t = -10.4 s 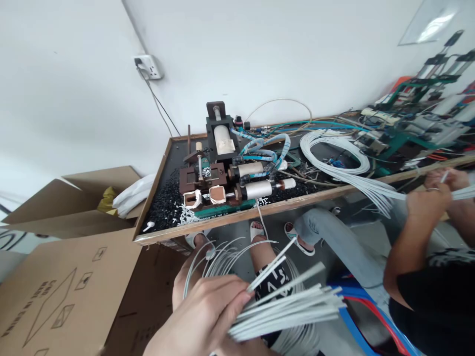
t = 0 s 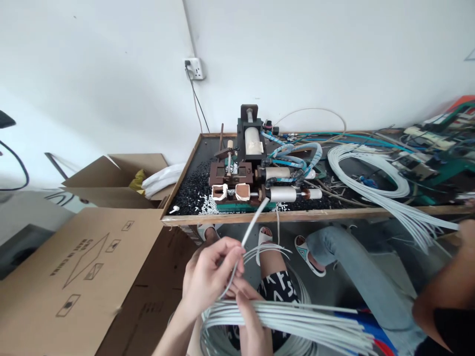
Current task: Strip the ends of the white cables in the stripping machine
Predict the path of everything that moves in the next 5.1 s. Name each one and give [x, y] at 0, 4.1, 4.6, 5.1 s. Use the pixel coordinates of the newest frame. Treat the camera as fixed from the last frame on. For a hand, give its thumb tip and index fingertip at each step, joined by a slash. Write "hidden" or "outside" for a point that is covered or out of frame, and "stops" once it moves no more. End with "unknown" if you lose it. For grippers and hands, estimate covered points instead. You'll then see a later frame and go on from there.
single white cable: hidden [279, 274] [227, 211] [225, 209]
left hand: [240, 248]/[243, 259] [258, 281]/[262, 296] [226, 222]/[228, 228] [224, 219]/[225, 226]

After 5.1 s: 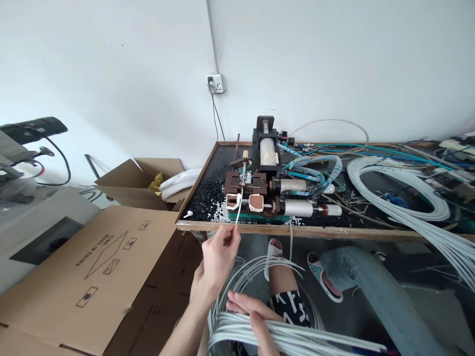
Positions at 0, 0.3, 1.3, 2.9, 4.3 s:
single white cable: hidden hidden hidden [317, 326] [239, 219]
left hand: [236, 228]/[237, 235] [237, 229]/[238, 235] [237, 228]/[238, 236] [289, 328]/[289, 337] [238, 229]/[239, 236]

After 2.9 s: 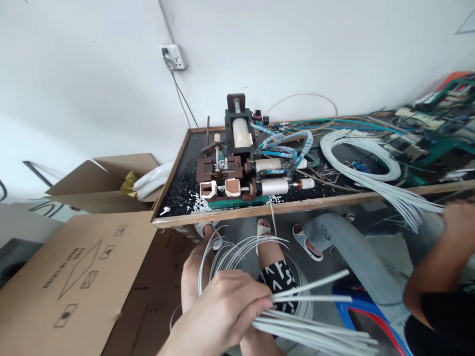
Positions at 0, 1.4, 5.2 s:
single white cable: [293, 291] [217, 208] hidden
left hand: [269, 299]/[271, 306] [217, 218]/[220, 224] [221, 218]/[226, 231]

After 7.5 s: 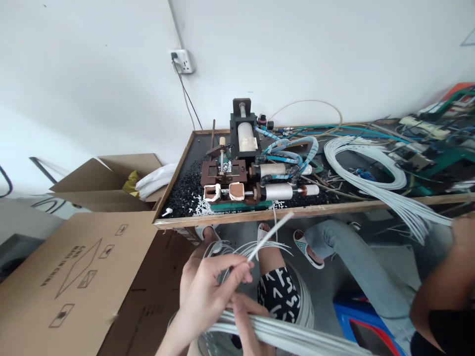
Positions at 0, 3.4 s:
left hand: [248, 264]/[251, 282] [223, 243]/[229, 247]

